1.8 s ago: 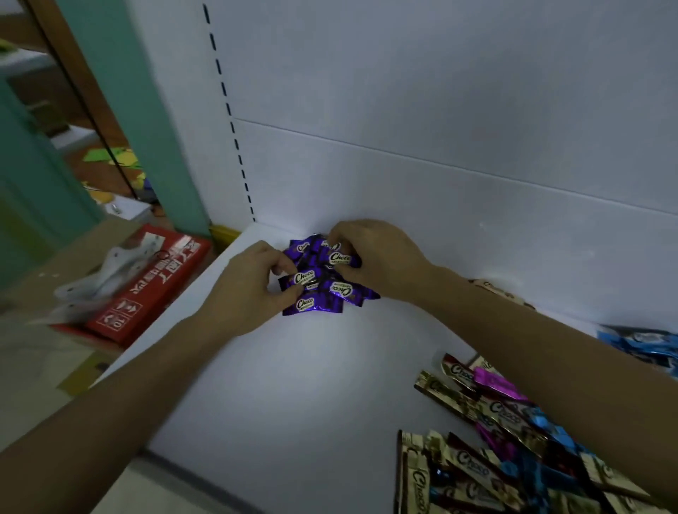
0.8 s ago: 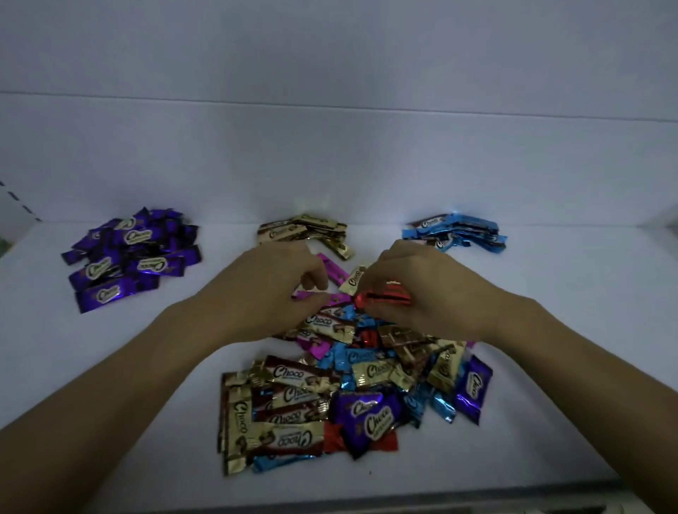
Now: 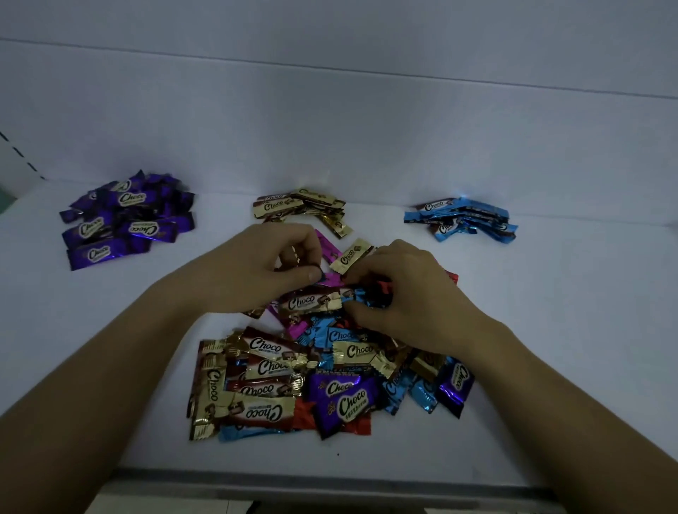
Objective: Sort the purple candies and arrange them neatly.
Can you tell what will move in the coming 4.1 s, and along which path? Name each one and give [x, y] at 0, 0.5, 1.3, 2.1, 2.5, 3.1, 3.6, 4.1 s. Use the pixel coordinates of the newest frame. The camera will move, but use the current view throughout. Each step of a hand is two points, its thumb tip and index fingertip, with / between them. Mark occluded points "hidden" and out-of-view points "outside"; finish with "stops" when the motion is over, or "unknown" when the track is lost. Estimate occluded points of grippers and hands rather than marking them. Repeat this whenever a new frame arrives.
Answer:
blue Choco candy: hidden [309, 269] [446, 216] [453, 230] [456, 237] stops
blue Choco candy: [366, 294] [372, 265] [480, 202] hidden hidden hidden hidden hidden
blue Choco candy: hidden hidden [348, 337] [348, 337] [349, 338] [352, 339] [365, 307] [345, 310]
blue Choco candy: hidden hidden hidden hidden hidden [408, 319] [409, 312] [430, 294]
left hand: [320, 273]/[319, 270] [313, 240]/[325, 241] [439, 204]/[431, 199] [358, 254]/[359, 236] [368, 316]/[353, 307] [350, 351]/[350, 333] [358, 311]/[350, 302] [344, 329]/[355, 299]
right hand: [344, 305]/[345, 284] [387, 274]/[386, 251] [492, 213]/[495, 195] [430, 266]/[423, 236] [394, 321]/[383, 293] [402, 318]/[383, 293] [422, 320]/[410, 301] [432, 310]/[433, 292]

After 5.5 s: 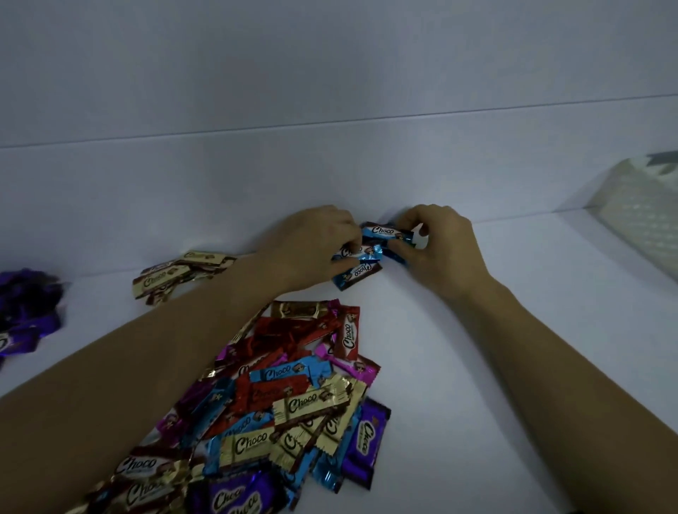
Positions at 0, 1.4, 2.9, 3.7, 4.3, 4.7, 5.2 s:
gold Choco candy: hidden [241, 322] [155, 278] hidden hidden hidden hidden
gold Choco candy: [299, 309] [280, 327] [189, 256] [172, 268] [172, 268] [172, 268] hidden
gold Choco candy: hidden hidden [82, 414] [82, 414] [86, 407] [92, 352] [158, 273]
gold Choco candy: hidden hidden [188, 375] [173, 377] [171, 373] [176, 329] [198, 255]
left hand: [353, 262]/[352, 249] [238, 334]/[244, 302] [150, 291]/[150, 283] [102, 392]/[123, 365] [88, 422]/[79, 402] [73, 362]/[59, 362] [144, 289]/[147, 283]
right hand: [389, 242]/[397, 228] [281, 329]/[273, 314] [199, 244]/[209, 242] [165, 386]/[155, 351] [174, 377]/[172, 374] [186, 330]/[187, 332] [212, 248]/[223, 256]

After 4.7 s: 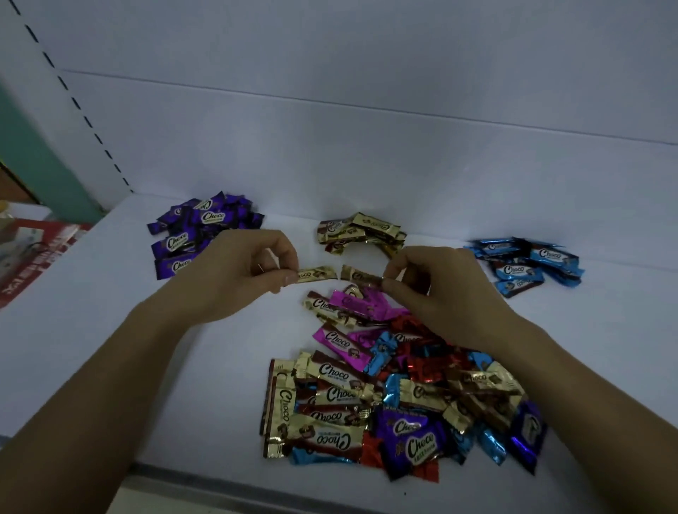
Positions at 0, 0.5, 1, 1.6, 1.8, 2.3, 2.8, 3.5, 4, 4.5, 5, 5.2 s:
gold Choco candy: [314, 274] [344, 228] [336, 231] [336, 231] [336, 231] [336, 231] hidden hidden hidden hidden hidden hidden
gold Choco candy: [363, 278] [375, 222] [379, 224] [379, 224] [379, 224] [379, 224] hidden hidden hidden hidden hidden hidden
gold and brown Choco candy: [331, 312] [331, 312] [331, 312] [324, 312] [316, 300] [313, 288] [334, 222] [339, 225] stops
gold Choco candy: hidden hidden hidden [346, 301] [342, 303] [345, 292] [386, 212] [381, 224] stops
gold and brown Choco candy: hidden hidden hidden hidden hidden hidden hidden [282, 410] [282, 410] [278, 411] [283, 365] [288, 315]
gold and brown Choco candy: [337, 374] [337, 374] [337, 374] [337, 374] [337, 374] [337, 374] [337, 374] [337, 374] [337, 374] [338, 379] [354, 364] [374, 336]
left hand: [297, 278]/[294, 274] [333, 238]/[337, 234] [321, 287]/[333, 275] [310, 308]/[315, 302] [301, 298]/[305, 293] [298, 279]/[295, 276] [315, 214]/[316, 219] [323, 296]/[322, 276] [277, 368]/[291, 364] [270, 411]/[294, 396] [268, 360]/[284, 355] [270, 313]/[285, 309]
right hand: [385, 281]/[386, 283] [397, 220]/[400, 229] [356, 283]/[352, 266] [374, 318]/[374, 286] [351, 288]/[337, 275] [354, 291]/[356, 289] [411, 210]/[403, 209] [405, 270]/[408, 258] [335, 392]/[337, 347] [335, 395]/[336, 362] [347, 381]/[346, 351] [368, 352]/[366, 323]

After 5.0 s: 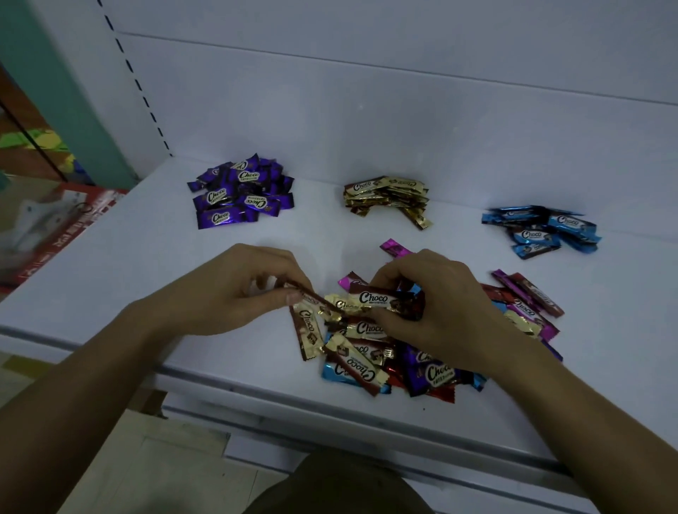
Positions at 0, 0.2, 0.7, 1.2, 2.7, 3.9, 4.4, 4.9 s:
gold and brown Choco candy: [315, 300] [319, 257] [368, 176] [372, 187] [372, 187] hidden hidden hidden
gold and brown Choco candy: [379, 300] [398, 278] [410, 182] [413, 187] [413, 187] hidden hidden hidden
gold Choco candy: [307, 329] [307, 329] [307, 329] [307, 329] [299, 307] [377, 180] stops
gold and brown Choco candy: hidden hidden hidden hidden [338, 267] [418, 173] [421, 182] [421, 182]
left hand: [303, 292]/[316, 289] [305, 251]/[317, 251] [362, 170]/[356, 166] [358, 184]/[354, 175] [284, 306]/[291, 295] [374, 184]/[367, 176] [363, 208]/[359, 192] [347, 301]/[354, 283]
right hand: [374, 312]/[372, 288] [392, 290]/[391, 266] [407, 186]/[415, 170] [412, 199]/[421, 181] [341, 278]/[352, 273] [418, 178]/[439, 172] [438, 203]/[446, 193] [383, 310]/[376, 286]

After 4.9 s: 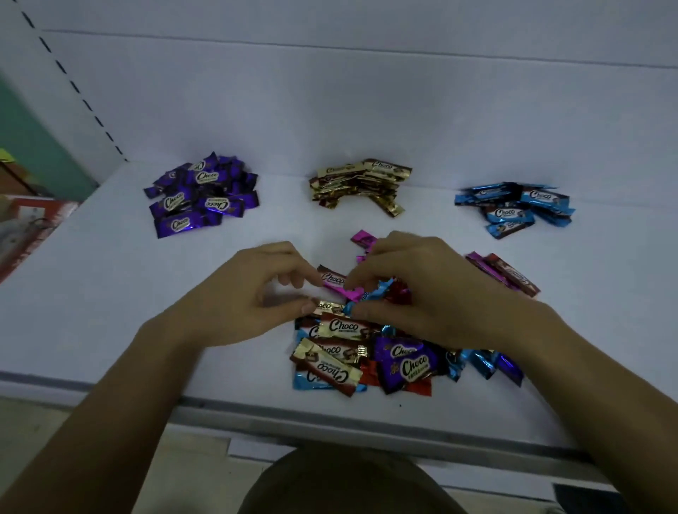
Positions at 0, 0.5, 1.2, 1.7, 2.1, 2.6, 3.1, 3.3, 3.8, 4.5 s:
gold and brown Choco candy: [326, 307] [319, 307] [316, 260] [336, 208] stops
gold and brown Choco candy: [346, 327] [345, 325] [363, 266] [394, 204] [383, 202] stops
blue Choco candy: hidden hidden [322, 308] [322, 308] [322, 308] [322, 308] [322, 305] [318, 298] [329, 258] [489, 187]
blue Choco candy: [368, 297] [368, 297] [368, 297] [368, 297] [368, 297] [368, 297] [378, 288] [376, 277] [399, 244] [548, 186]
left hand: [316, 301]/[324, 281] [313, 318]/[321, 297] [298, 256]/[303, 252] [323, 199]/[318, 200] [330, 194]/[313, 196] [322, 281]/[325, 273] [313, 311]/[318, 293] [308, 298]/[313, 290] [326, 275]/[319, 260] [485, 199]/[487, 180]
right hand: [351, 308]/[344, 282] [350, 345]/[346, 315] [374, 268]/[378, 264] [408, 202]/[409, 192] [394, 198]/[419, 189] [391, 256]/[376, 242] [387, 292]/[386, 280] [392, 280]/[393, 272] [407, 270]/[414, 248] [551, 194]/[554, 175]

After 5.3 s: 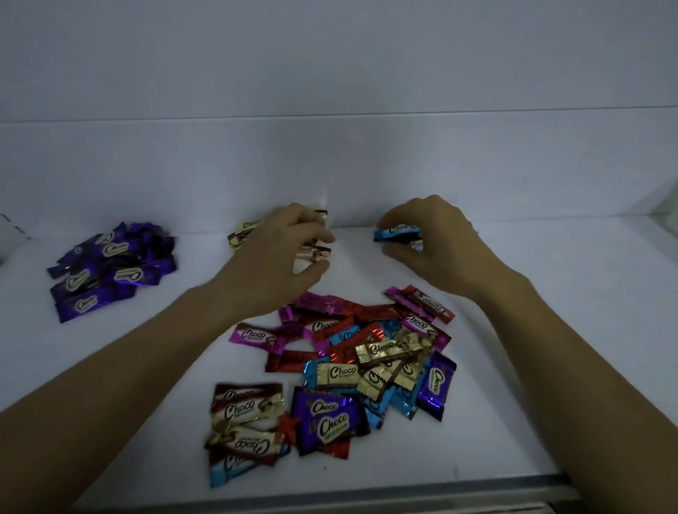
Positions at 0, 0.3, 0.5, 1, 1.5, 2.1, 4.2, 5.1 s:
gold Choco candy: [340, 373] [340, 373] [340, 373] [336, 375] [322, 348] [257, 255] [269, 262] hidden
gold Choco candy: [386, 348] [386, 348] [386, 348] [391, 342] [370, 321] [306, 251] stops
gold Choco candy: hidden hidden hidden hidden [380, 377] [380, 377] hidden [256, 256]
gold Choco candy: hidden hidden hidden hidden [401, 357] [401, 357] [410, 319] [336, 267]
left hand: [324, 265]/[329, 241] [286, 304]/[297, 290] [300, 326]/[309, 313] [349, 391]/[352, 363] [329, 353]/[326, 351] [259, 261]/[263, 250] [392, 361]/[378, 361] [246, 242]/[250, 247]
right hand: [386, 247]/[380, 225] [330, 314]/[322, 295] [338, 358]/[330, 333] [398, 361]/[379, 335] [379, 313]/[363, 308] [318, 245]/[314, 237] [428, 321]/[429, 315] [359, 267]/[353, 261]

